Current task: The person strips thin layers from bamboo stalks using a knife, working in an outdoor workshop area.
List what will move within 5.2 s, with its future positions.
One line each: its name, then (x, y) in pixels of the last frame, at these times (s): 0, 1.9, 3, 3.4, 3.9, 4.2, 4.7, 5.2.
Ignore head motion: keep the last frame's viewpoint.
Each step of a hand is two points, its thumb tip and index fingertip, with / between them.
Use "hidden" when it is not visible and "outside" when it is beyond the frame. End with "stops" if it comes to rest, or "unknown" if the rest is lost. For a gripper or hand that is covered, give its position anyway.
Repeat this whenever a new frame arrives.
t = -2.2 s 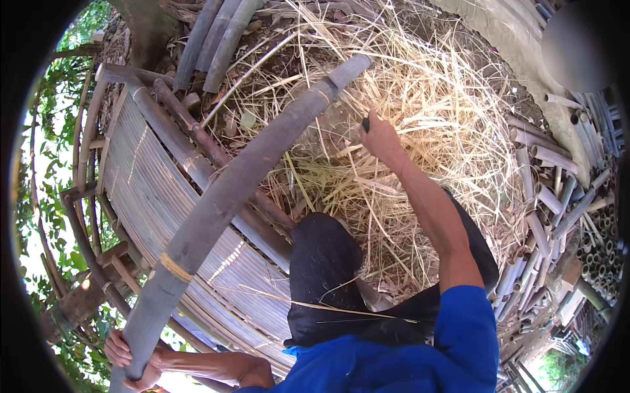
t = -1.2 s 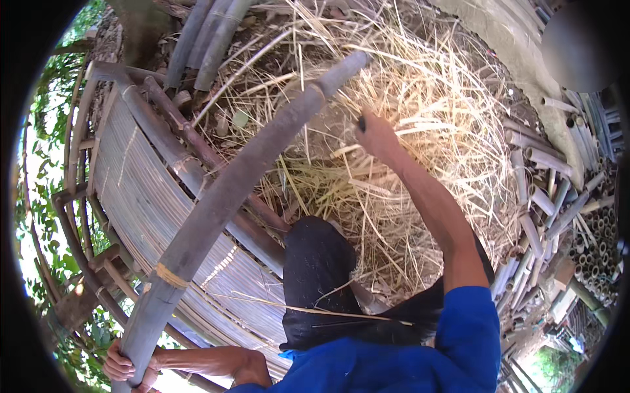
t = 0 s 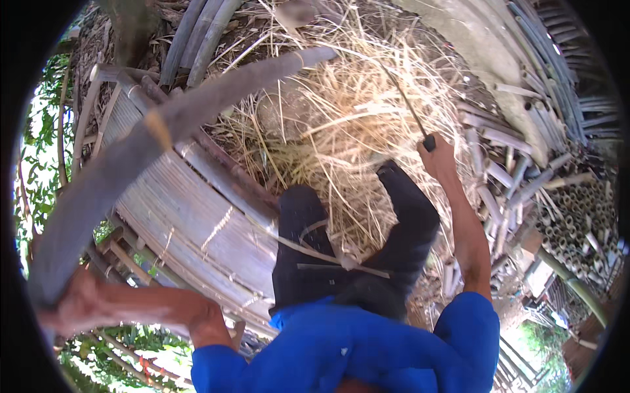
black-handled machete: (407, 103) (532, 179) outside outside outside outside outside outside
right hand: (417, 143)/(426, 142) (521, 227)/(522, 218) outside outside outside outside/(500, 386) outside outside/(504, 392)

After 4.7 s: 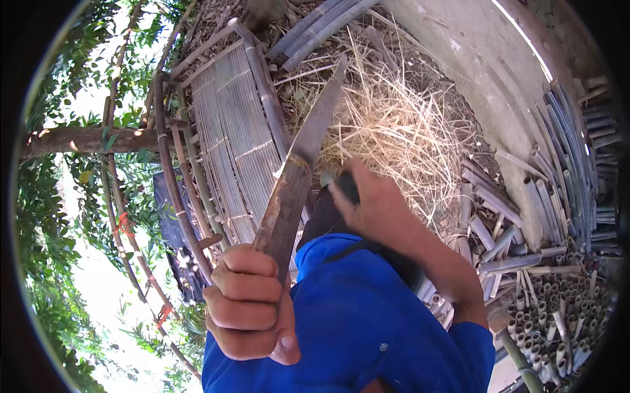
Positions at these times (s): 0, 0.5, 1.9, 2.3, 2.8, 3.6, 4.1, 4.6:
long split bamboo slat: (307, 142) (293, 148) (188, 204) (205, 226) (221, 217) (279, 156) (274, 138) (221, 112)
black-handled machete: (337, 179) (333, 179) (261, 118) (210, 160) (244, 138) (377, 127) (385, 116) (377, 100)
left hand: (297, 336)/(277, 332) (293, 327)/(268, 325) (170, 245)/(174, 193) (194, 258)/(211, 219) (208, 262)/(223, 216) (225, 255)/(226, 205) (205, 258)/(178, 182) (171, 205)/(151, 134)
right hand: (330, 199)/(343, 177) (332, 191)/(342, 172) (324, 178)/(330, 146) (286, 220)/(289, 188) (314, 188)/(327, 162) (370, 134)/(382, 125) (380, 121)/(390, 114) (394, 123)/(403, 125)

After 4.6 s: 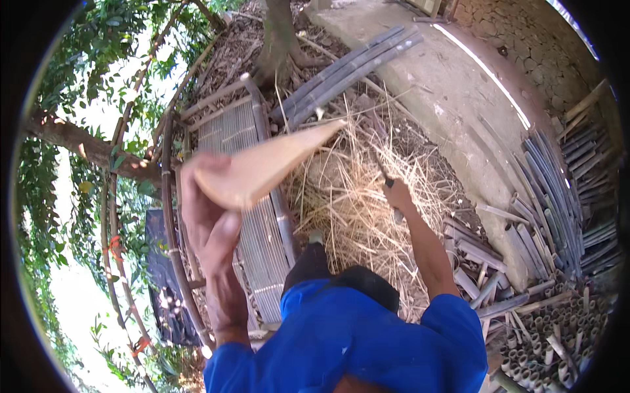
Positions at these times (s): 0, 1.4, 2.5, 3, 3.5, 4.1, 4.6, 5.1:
long split bamboo slat: (285, 152) (498, 145) (449, 124) (522, 89) (535, 86) (355, 91) (361, 51) (366, 9)
black-handled machete: (379, 164) (510, 156) (454, 174) (465, 135) (454, 121) (392, 119) (398, 127) (377, 116)
left hand: (238, 205)/(224, 152) (482, 150)/(501, 133) (527, 97)/(517, 81) (537, 110)/(538, 85) (534, 110)/(525, 83) outside outside outside
right hand: (393, 185)/(401, 187) (462, 256)/(499, 220) (440, 208)/(453, 203) (445, 176)/(449, 161) (444, 164)/(450, 155) (401, 139)/(411, 125) (398, 140)/(404, 127) (383, 139)/(390, 139)

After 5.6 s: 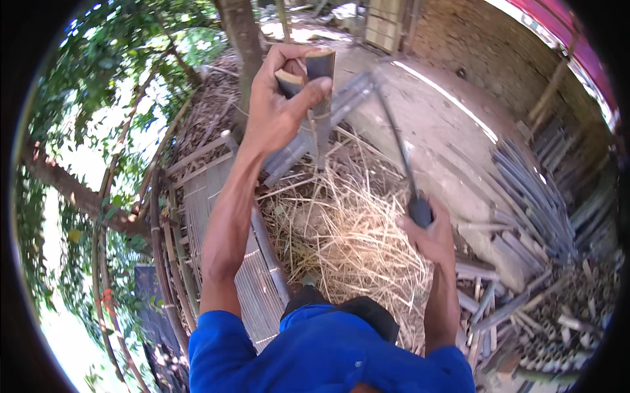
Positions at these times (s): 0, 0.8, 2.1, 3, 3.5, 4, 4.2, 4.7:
long split bamboo slat: (319, 110) (362, 152) (318, 149) (342, 149) (327, 132) (345, 134) (354, 146) (395, 134)
black-handled machete: (400, 142) (405, 80) (345, 129) (352, 122) (349, 164) (361, 141) (390, 126) (462, 168)
left hand: (324, 81)/(310, 61) (376, 172)/(369, 149) (318, 142)/(313, 118) (332, 102)/(338, 71) (351, 66)/(358, 70) (381, 90)/(374, 74) (412, 98)/(408, 83) (412, 97)/(414, 80)
right hand: (393, 219)/(406, 206) (366, 163)/(386, 138) (355, 228)/(374, 188) (367, 214)/(385, 185) (348, 182)/(361, 172) (362, 175)/(372, 163) (402, 169)/(412, 155) (434, 257)/(438, 236)

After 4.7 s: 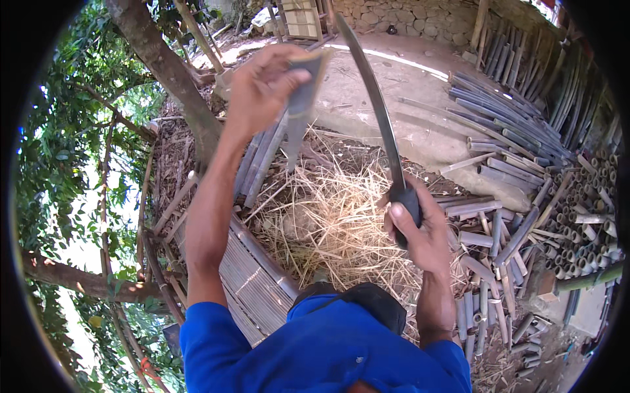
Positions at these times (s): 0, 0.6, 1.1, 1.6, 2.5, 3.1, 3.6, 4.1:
long split bamboo slat: (300, 110) (358, 134) (374, 134) (390, 129) (425, 113) (332, 50) (289, 97) (262, 133)
black-handled machete: (379, 110) (382, 117) (385, 125) (392, 115) (388, 156) (353, 146) (358, 127) (311, 119)
left hand: (300, 71)/(296, 55) (355, 131)/(355, 113) (365, 136)/(370, 118) (386, 107)/(393, 95) (433, 122)/(433, 112) (342, 39)/(338, 35) unknown
right hand: (386, 207)/(387, 185) (385, 199)/(393, 170) (391, 203)/(399, 172) (401, 191)/(407, 168) (384, 177)/(380, 170) (375, 203)/(375, 193) (375, 196)/(377, 179) (341, 176)/(345, 157)

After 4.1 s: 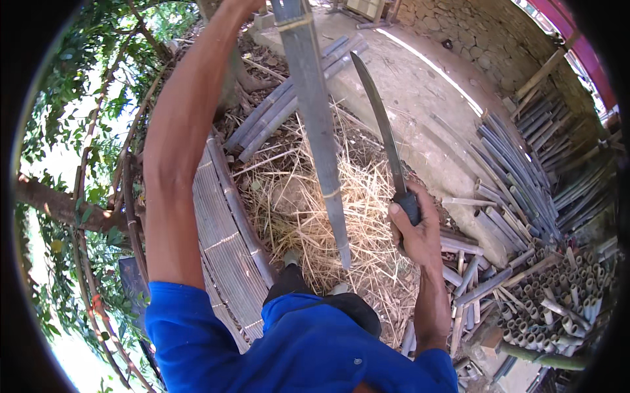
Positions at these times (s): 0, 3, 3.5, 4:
black-handled machete: (385, 126) (347, 240) (354, 237) (349, 242)
right hand: (392, 204)/(402, 183) (343, 240)/(346, 242) (357, 244)/(359, 242) (352, 251)/(359, 250)

